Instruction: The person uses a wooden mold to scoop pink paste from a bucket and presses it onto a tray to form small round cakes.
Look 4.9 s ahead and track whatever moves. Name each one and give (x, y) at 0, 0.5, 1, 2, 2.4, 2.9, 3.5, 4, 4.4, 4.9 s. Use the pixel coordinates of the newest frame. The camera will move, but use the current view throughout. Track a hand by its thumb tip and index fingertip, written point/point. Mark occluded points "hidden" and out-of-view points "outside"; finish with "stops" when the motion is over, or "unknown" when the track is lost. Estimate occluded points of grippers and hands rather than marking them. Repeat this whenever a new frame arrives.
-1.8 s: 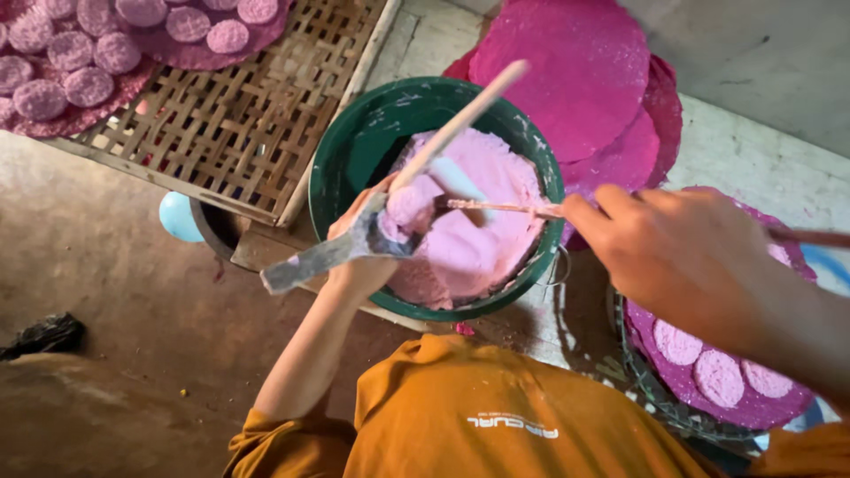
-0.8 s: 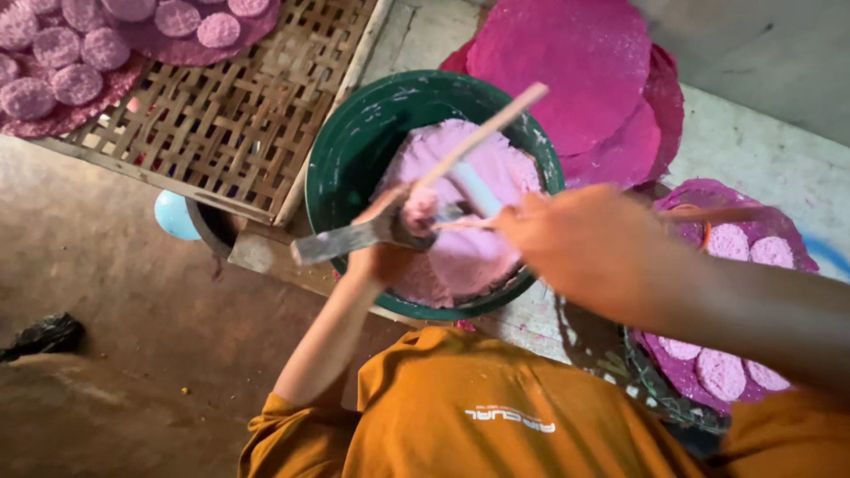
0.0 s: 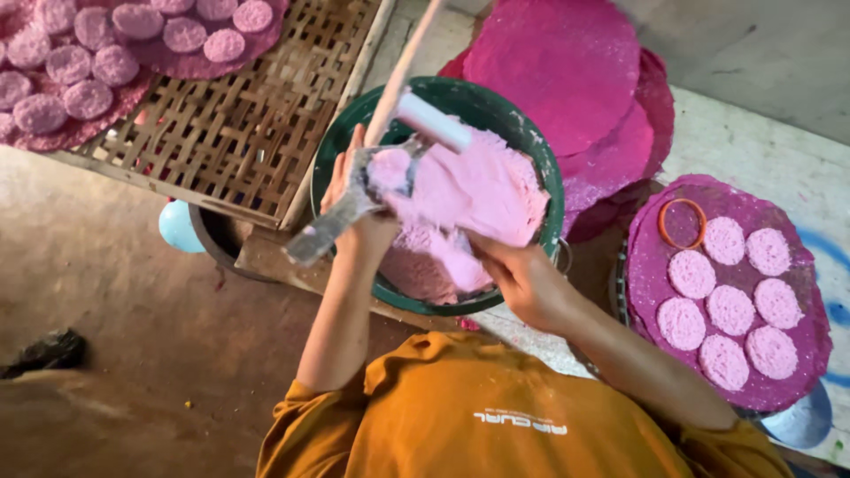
wooden dough press: (372, 175) (366, 148) (655, 267) (789, 334) (834, 326) (814, 294) (753, 228) (758, 222) (741, 223) (746, 218)
magenta mat with pink cakes: (728, 295) (728, 295) (728, 295) (728, 295) (702, 284) (823, 271) stops
dark round plastic basket: (624, 312) (624, 312) (624, 312) (624, 312) (687, 388) (802, 375) stops
left hand: (402, 171)/(372, 139) (393, 163)/(346, 125) (586, 325)/(605, 291) (717, 298)/(754, 253) (622, 260)/(614, 227) (755, 198)/(824, 168) (677, 145)/(697, 154) (693, 144)/(713, 155) (681, 137)/(705, 157) (688, 134)/(713, 148)
right hand: (485, 258)/(466, 226) (489, 272)/(470, 239) (685, 278)/(696, 200) outside/(775, 392) outside/(809, 375) outside/(774, 365) (818, 265)/(766, 314) (808, 263)/(781, 299) (799, 270)/(774, 317) (785, 263)/(766, 299)

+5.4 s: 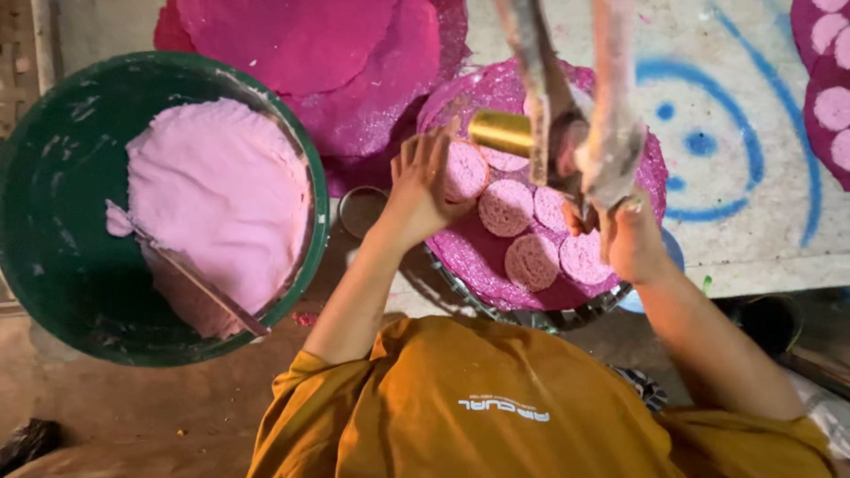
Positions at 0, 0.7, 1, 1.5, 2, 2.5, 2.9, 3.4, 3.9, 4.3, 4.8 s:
wooden dough press: (574, 126) (692, 174) (674, 176) (521, 163) (449, 159) (468, 143) (456, 160) (485, 147) (495, 148) (599, 164) (674, 190)
orange ring: (458, 171) (478, 238) (454, 186) (454, 186) (454, 186) (454, 186) (454, 186) (454, 186) (454, 186) (449, 202) (444, 203)
magenta mat with pink cakes: (542, 186) (542, 186) (537, 163) (548, 177) stops
dark round plastic basket: (534, 317) (534, 317) (545, 303) (529, 310) stops
left hand: (477, 201)/(453, 119) (493, 275)/(468, 189) (439, 232)/(406, 195) (394, 127)/(406, 85) (302, 96)/(350, 110) (353, 78)/(382, 97) (339, 86)/(374, 108) (363, 66)/(398, 88) (438, 160)/(440, 141) (441, 232)/(444, 209) (434, 242)/(449, 208)
right hand: (645, 213)/(589, 234) (732, 263)/(643, 212) (715, 260)/(632, 224) (586, 183)/(555, 221) (510, 156)/(535, 197) (525, 149)/(539, 165) (512, 165)/(523, 187) (532, 153)/(531, 162) (553, 170)/(546, 188) (614, 225)/(566, 237) (666, 257)/(604, 250)

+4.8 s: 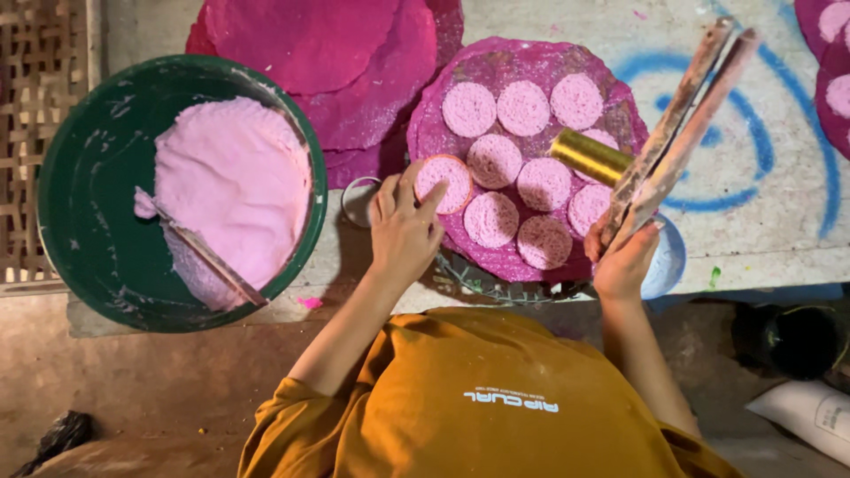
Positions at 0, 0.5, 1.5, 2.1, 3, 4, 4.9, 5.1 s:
wooden dough press: (653, 153) (652, 130) (309, 100) stops
orange ring: (442, 185) (445, 188) (361, 296) (352, 285) (341, 271) stops
magenta mat with pink cakes: (529, 159) (529, 159) (529, 159) (488, 184) (484, 183) (832, 160) outside outside
left hand: (433, 221)/(445, 188) (458, 220)/(420, 142) (373, 239)/(376, 218) (380, 149)/(376, 144) (382, 164)/(397, 136) (783, 97)/(823, 68) (586, 183)/(579, 155) (490, 201)/(481, 178)
right hand: (662, 227)/(604, 226) (657, 206)/(595, 210) (599, 130)/(606, 102) (589, 190)/(599, 184) (598, 187)/(607, 185) outside outside (780, 141)/(777, 135)

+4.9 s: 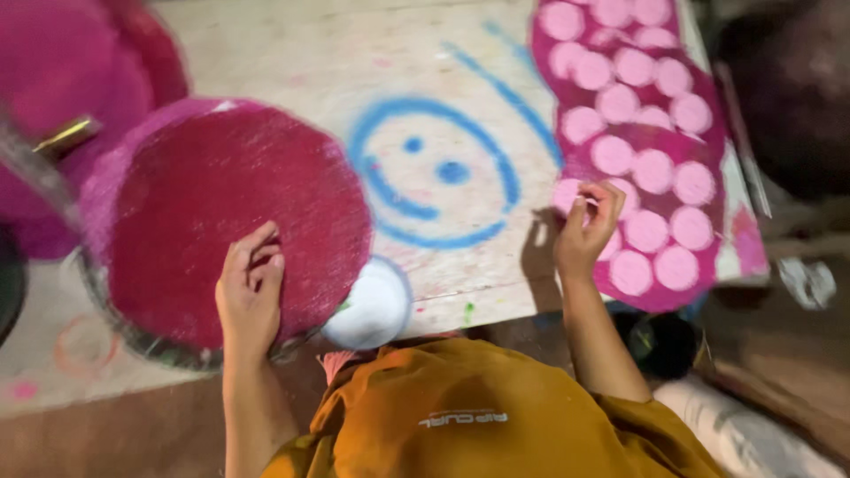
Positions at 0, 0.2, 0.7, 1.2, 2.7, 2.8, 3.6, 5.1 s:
wooden dough press: (33, 166) (33, 166) (33, 166) (33, 166) (33, 166) (33, 166) outside outside
orange ring: (86, 345) (86, 345) (115, 346) hidden (198, 277) stops
dark red round mat: (232, 232) (232, 232) (232, 232) (232, 232) (220, 233) (215, 237) (225, 237) (225, 237)
dark round plastic basket: (166, 348) (166, 348) (166, 348) (166, 348) (175, 361) (178, 370) (163, 377) (163, 377)
left hand: (278, 256)/(270, 227) (177, 281)/(164, 257) (106, 365)/(85, 354) (141, 336)/(119, 329) (147, 281)/(108, 250) (150, 288)/(117, 254) outside outside
right hand: (579, 199)/(581, 191) (471, 204)/(469, 198) (180, 297)/(172, 291) (200, 315)/(194, 309) (307, 285)/(343, 232) (284, 288)/(327, 227) outside outside

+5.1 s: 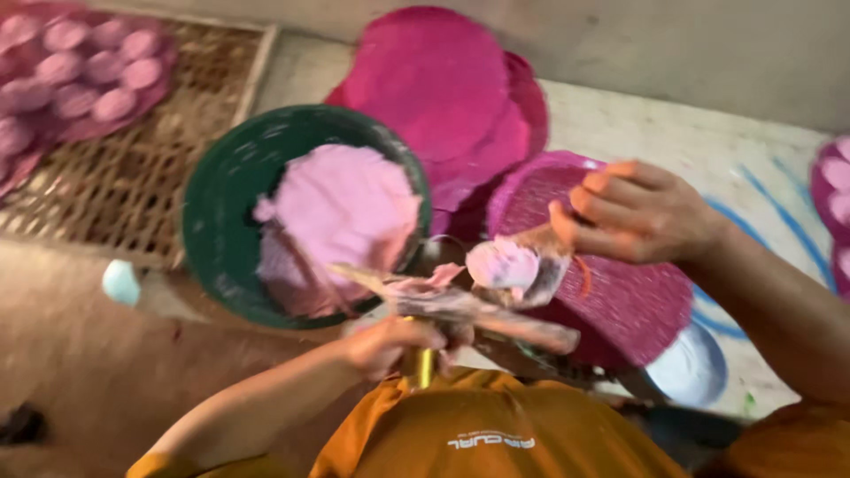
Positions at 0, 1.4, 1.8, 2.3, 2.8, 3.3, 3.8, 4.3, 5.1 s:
wooden dough press: (471, 289) (169, 228) (172, 226) (167, 222) (217, 226) (225, 222) (209, 236) (228, 241) (212, 230)
long narrow spatula: (305, 266) (306, 194) (314, 188) (302, 259) (376, 172) (352, 148) (364, 205) (371, 207) (343, 193)
left hand: (431, 342)/(461, 327) (210, 248)/(148, 229) (216, 239)/(150, 225) (206, 239)/(170, 218) (240, 229)/(220, 190) (253, 236)/(221, 188) (219, 237)/(226, 244) (211, 212)/(234, 207) (217, 228)/(221, 192)
right hand: (568, 213)/(558, 212) (318, 200)/(319, 195) (274, 215)/(278, 217) (298, 262)/(269, 271) (339, 189)/(325, 181) (310, 174)/(305, 179) (303, 230)/(297, 218) (306, 233)/(303, 226) (266, 227)/(264, 220)

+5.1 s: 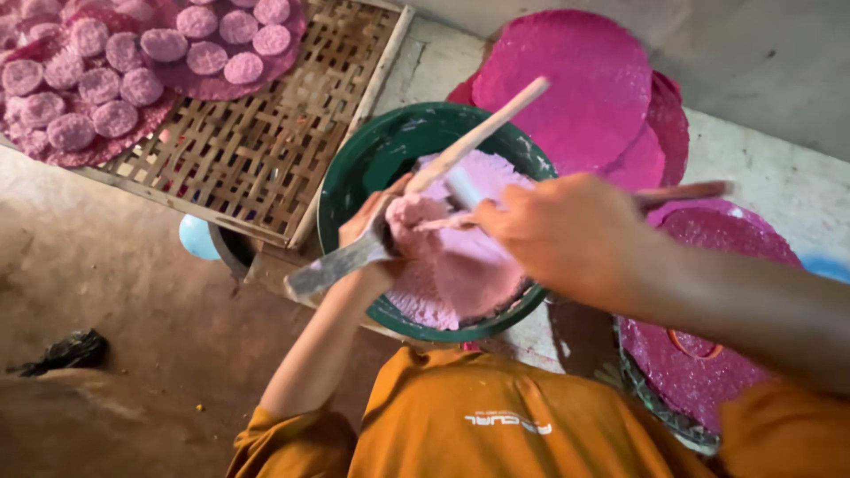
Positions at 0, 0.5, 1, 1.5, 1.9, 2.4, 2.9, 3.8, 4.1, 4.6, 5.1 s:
wooden dough press: (402, 215) (384, 199) (360, 203) (404, 228) (407, 222) (383, 207) (324, 187) (328, 154) (448, 194) (791, 348) outside
long narrow spatula: (571, 206) (578, 200) (588, 212) (555, 225) (549, 238) (581, 198) (540, 194) (455, 255) (446, 267) (431, 288) (431, 288)
left hand: (411, 215)/(414, 177) (386, 212)/(372, 158) (404, 217)/(388, 175) (412, 227)/(414, 194) (418, 219)/(421, 179) (400, 218)/(404, 187) (349, 182)/(341, 159) (350, 163)/(335, 145) (464, 259)/(466, 217) (742, 369)/(744, 327) outside
right hand: (506, 233)/(497, 223) (557, 224)/(521, 207) (540, 228)/(502, 217) (487, 247)/(470, 230) (466, 245)/(462, 225) (518, 218)/(491, 200) (549, 205)/(507, 180) (475, 268)/(452, 244) (531, 230)/(526, 175) outside outside

